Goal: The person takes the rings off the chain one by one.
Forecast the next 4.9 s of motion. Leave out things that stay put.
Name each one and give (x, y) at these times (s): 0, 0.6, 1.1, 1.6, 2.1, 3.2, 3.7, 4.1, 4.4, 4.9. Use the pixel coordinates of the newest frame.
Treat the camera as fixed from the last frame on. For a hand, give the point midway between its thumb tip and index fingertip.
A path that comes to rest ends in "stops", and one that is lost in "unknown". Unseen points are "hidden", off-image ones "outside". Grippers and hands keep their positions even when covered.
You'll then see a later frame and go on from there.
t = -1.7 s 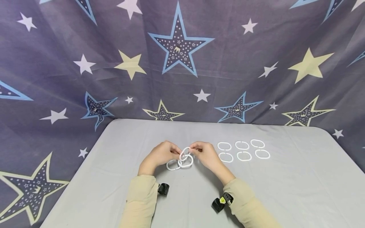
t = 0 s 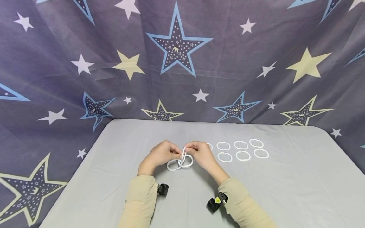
white plastic C-ring: (183, 155) (182, 156) (188, 151) (199, 149) (204, 152) (206, 156) stops
right hand: (181, 149) (181, 149) (188, 146) (199, 145) (205, 149) (208, 156) (203, 154) (191, 153) (184, 154) (184, 155)

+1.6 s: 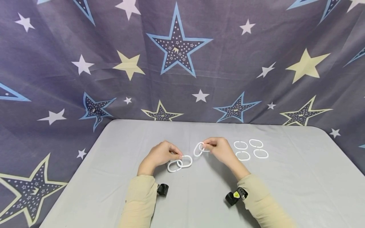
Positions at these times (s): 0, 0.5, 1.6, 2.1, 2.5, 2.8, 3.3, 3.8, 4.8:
white plastic C-ring: (199, 149) (204, 153) (206, 156) stops
right hand: (199, 145) (205, 149) (208, 156) (202, 154) (191, 153) (184, 154) stops

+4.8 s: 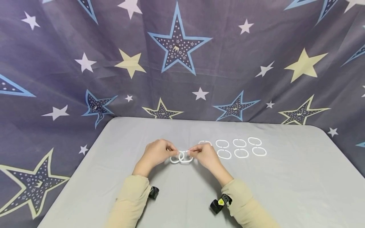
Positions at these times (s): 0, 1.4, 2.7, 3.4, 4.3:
white plastic C-ring: (186, 156) (181, 163) (192, 146) (190, 143) (190, 144)
white plastic C-ring: (177, 157) (177, 156) (174, 154) (178, 153) (185, 151)
right hand: (185, 152) (180, 159) (191, 142) (189, 139) (196, 141)

